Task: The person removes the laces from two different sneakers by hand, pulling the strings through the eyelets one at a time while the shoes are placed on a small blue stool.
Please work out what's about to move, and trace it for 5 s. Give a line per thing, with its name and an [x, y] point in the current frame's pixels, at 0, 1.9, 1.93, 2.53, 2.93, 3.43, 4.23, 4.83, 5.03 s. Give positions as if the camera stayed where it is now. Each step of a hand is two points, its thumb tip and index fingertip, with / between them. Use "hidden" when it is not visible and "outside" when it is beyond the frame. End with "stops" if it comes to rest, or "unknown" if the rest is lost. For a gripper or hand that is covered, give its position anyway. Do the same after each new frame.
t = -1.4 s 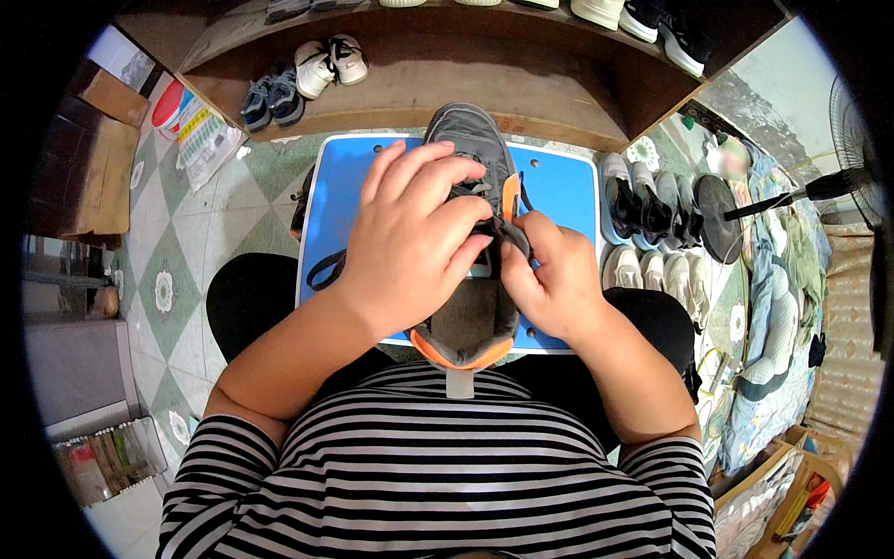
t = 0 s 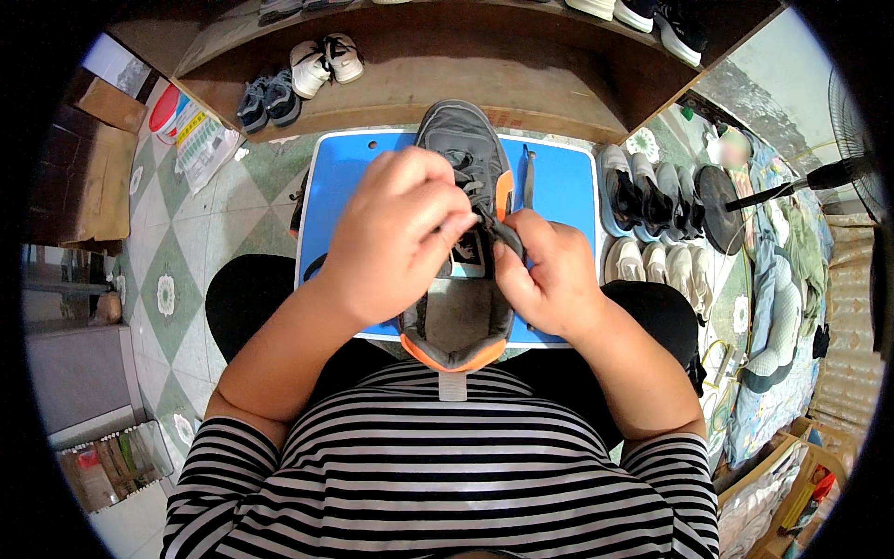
gray and orange sneaker: [464, 238] [461, 238] [460, 237] [449, 233] [440, 234] [440, 237] stops
dark gray shoelace: [478, 204] [474, 222] [471, 224] [425, 197] [428, 193] [426, 199] [468, 197] [470, 189] [448, 205]
left hand: [464, 216]/[454, 207] [468, 239]/[465, 217] [465, 238]/[462, 218] [406, 205]/[387, 180] [421, 233]/[409, 213] [416, 228]/[407, 215] [419, 227]/[413, 215] stops
right hand: [494, 251]/[512, 245] [500, 249]/[511, 244] [500, 249]/[511, 244] [489, 245]/[495, 217] [466, 221]/[466, 207] [457, 222]/[458, 199] [531, 174]/[532, 154] [522, 177]/[536, 151] [459, 231]/[465, 189]

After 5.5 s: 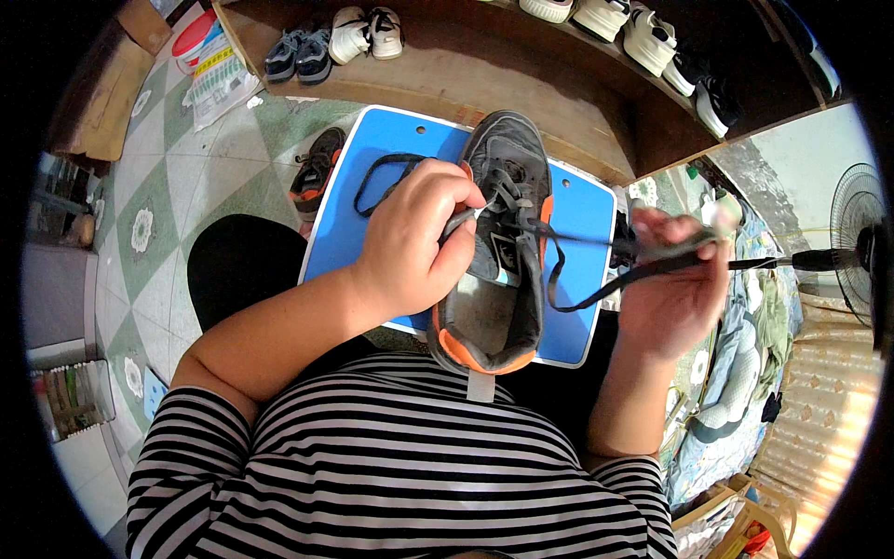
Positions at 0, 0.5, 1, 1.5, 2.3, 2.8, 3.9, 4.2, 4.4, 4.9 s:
dark gray shoelace: [580, 243] [542, 207] [533, 206] [523, 218] [526, 201] [523, 201] [502, 214] [471, 176] [493, 189] [457, 184]
left hand: [470, 223]/[476, 200] [514, 213]/[517, 201] [517, 215]/[510, 205] [512, 229]/[511, 216] [519, 202]/[513, 198] [511, 212]/[506, 199] [495, 226]/[484, 211] [461, 120]/[460, 125] [492, 191]/[493, 173] [460, 144]/[450, 130]
right hand: [727, 250]/[698, 255] [541, 270]/[567, 243] [551, 273]/[556, 239] [547, 271]/[555, 236] [547, 272]/[552, 237] [548, 272]/[552, 237] [546, 271]/[551, 236] [546, 273]/[550, 237] [544, 271]/[548, 235] [545, 262]/[550, 224]

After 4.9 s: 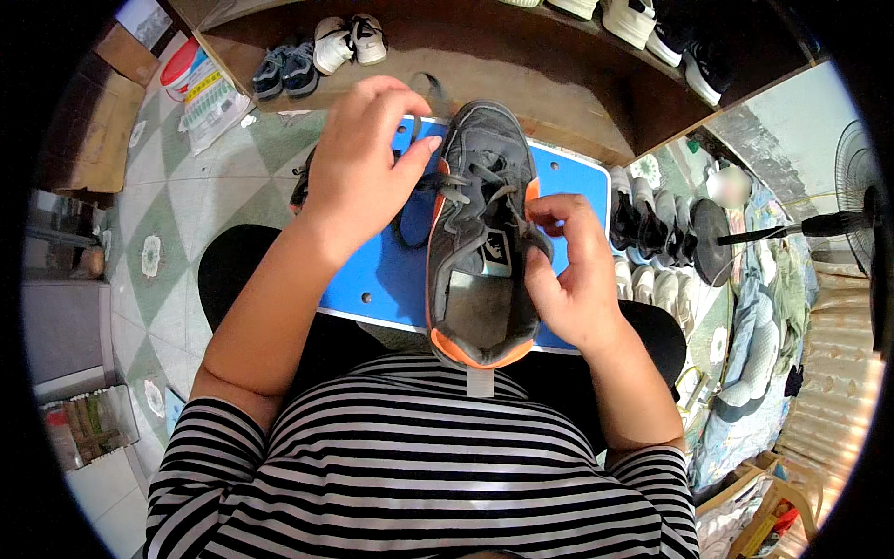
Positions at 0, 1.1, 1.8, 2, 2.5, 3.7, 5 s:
dark gray shoelace: [436, 179] [476, 183] [475, 187] [500, 190] [499, 191] [495, 190] [533, 200]
left hand: [435, 139]/[422, 126] [442, 212]/[449, 207] [439, 219]/[448, 212] [439, 220]/[448, 213] [440, 219]/[448, 212] [436, 220]/[447, 212] [464, 201]/[462, 205]
right hand: [535, 248]/[535, 209] [503, 198]/[510, 180] [485, 211]/[493, 199] [544, 182]/[546, 181] [528, 190]/[534, 187] [528, 191]/[533, 189] [595, 182]/[615, 168]

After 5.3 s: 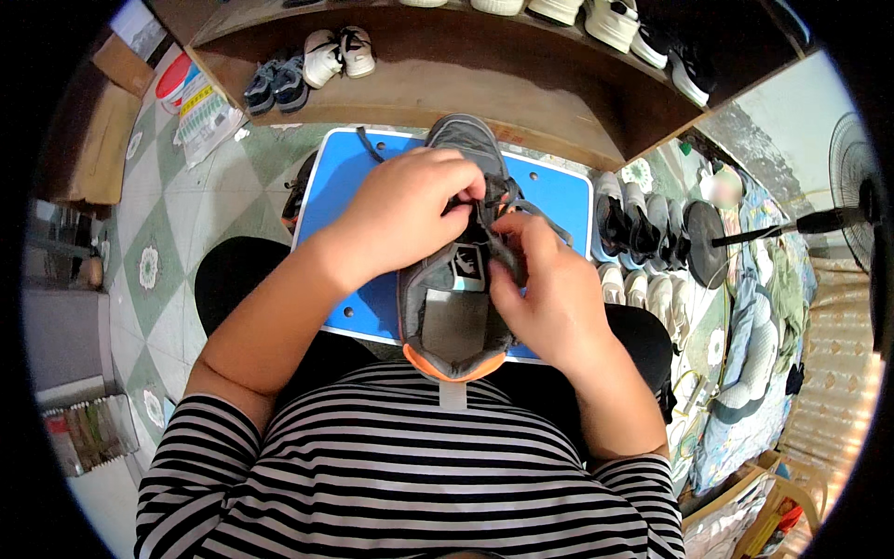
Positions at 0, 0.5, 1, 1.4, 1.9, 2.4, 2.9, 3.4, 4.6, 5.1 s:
dark gray shoelace: [489, 193] [486, 197] [473, 204] [460, 195] [470, 183] [473, 196] [467, 207] [450, 186] [445, 169] [464, 203]
left hand: [467, 210]/[471, 190] [464, 208]/[462, 194] [463, 212]/[458, 198] [453, 185]/[451, 179] [454, 178]/[444, 178] [461, 207]/[452, 197] [465, 223]/[457, 204] [459, 191]/[445, 185] [434, 158]/[434, 156] [458, 214]/[449, 204]
right hand: [493, 271]/[507, 228] [515, 263]/[522, 224] stops

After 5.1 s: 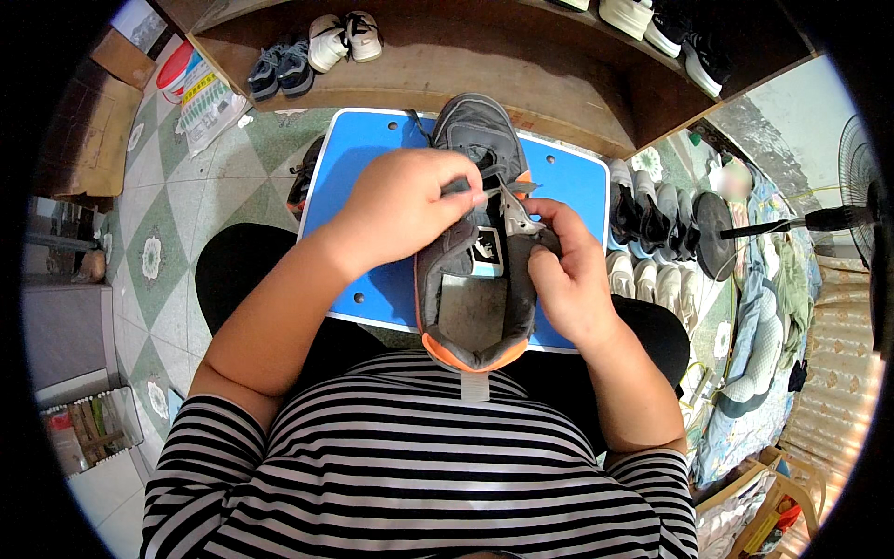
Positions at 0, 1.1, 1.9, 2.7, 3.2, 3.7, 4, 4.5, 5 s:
dark gray shoelace: [481, 184] [440, 163] [439, 159] [481, 167] [470, 166] [461, 169] [491, 171] [495, 171] [477, 176]
left hand: [474, 196]/[464, 185] [471, 233]/[467, 223] [453, 226]/[431, 234] [453, 223]/[433, 234] [461, 222]/[435, 234] unknown
right hand: [535, 250]/[526, 206] [480, 190]/[483, 174] [472, 197]/[479, 180] [534, 163]/[547, 153] [507, 175]/[520, 165] [483, 190]/[494, 177] [550, 163]/[560, 153] [561, 165]/[574, 157] [523, 182]/[533, 170]

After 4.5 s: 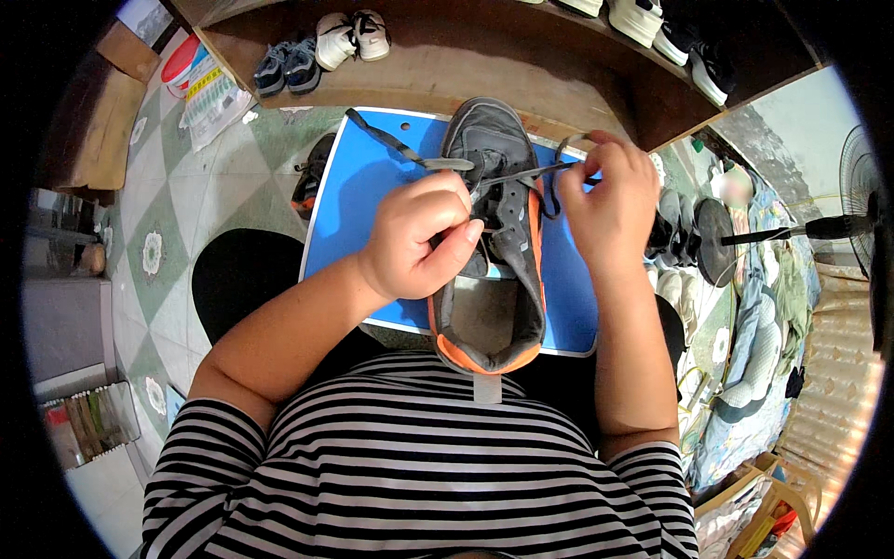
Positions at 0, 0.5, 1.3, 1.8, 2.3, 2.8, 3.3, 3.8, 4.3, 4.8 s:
dark gray shoelace: [508, 176] [491, 181] [523, 177] [510, 169] [505, 147] [519, 146] [518, 176] [510, 178] [492, 165] [501, 180]
left hand: [477, 226]/[453, 236] [480, 227]/[456, 236] [484, 177]/[489, 163] [495, 180]/[495, 158] [482, 136]/[478, 138] [493, 144]/[487, 140] [495, 189]/[485, 179] [496, 191]/[485, 172] [490, 171]/[485, 158] [479, 186]/[480, 168]
right hand: [573, 171]/[586, 165] [535, 187]/[546, 176] [499, 314]/[500, 282] [495, 290]/[514, 285] [498, 289]/[512, 284] stops

